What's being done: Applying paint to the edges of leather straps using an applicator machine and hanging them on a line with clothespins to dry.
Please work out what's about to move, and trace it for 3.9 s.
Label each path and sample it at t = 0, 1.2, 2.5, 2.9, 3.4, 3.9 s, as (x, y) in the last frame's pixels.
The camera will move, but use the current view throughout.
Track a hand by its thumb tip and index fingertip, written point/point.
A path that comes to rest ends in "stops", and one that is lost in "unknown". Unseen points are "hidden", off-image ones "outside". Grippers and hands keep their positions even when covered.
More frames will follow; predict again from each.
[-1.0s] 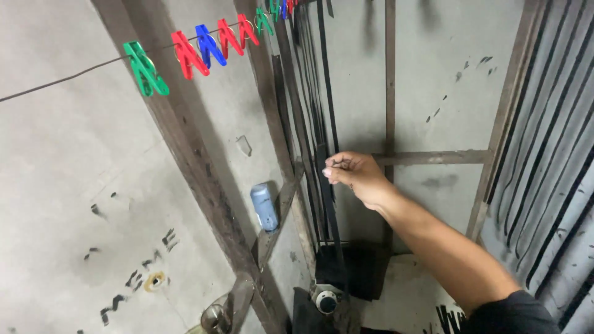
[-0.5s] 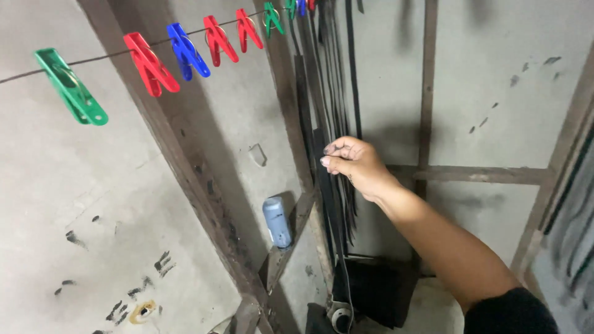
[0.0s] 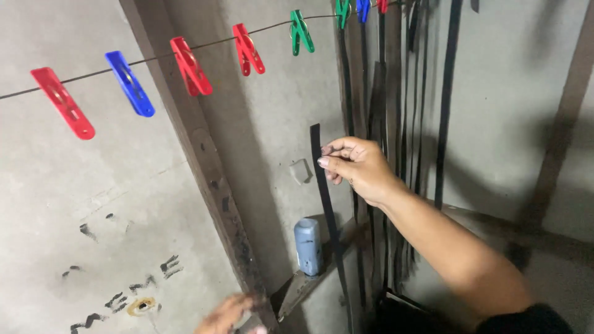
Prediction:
black leather strap: (332, 227) (325, 169) (324, 153) (324, 153) (326, 159) (318, 161)
green clothespin: (301, 32) (311, 12) (310, 27) (312, 26) (315, 26) (326, 23)
left hand: (267, 315)/(263, 280) (325, 24)/(298, 21) (310, 13)/(292, 36) (312, 17)/(292, 37) (319, 17)/(298, 33) (332, 9)/(312, 13)
right hand: (322, 164)/(323, 156) (312, 103)/(311, 99) (309, 79)/(309, 74) (309, 80)/(309, 75) (338, 172)/(326, 149) (346, 242)/(335, 233)

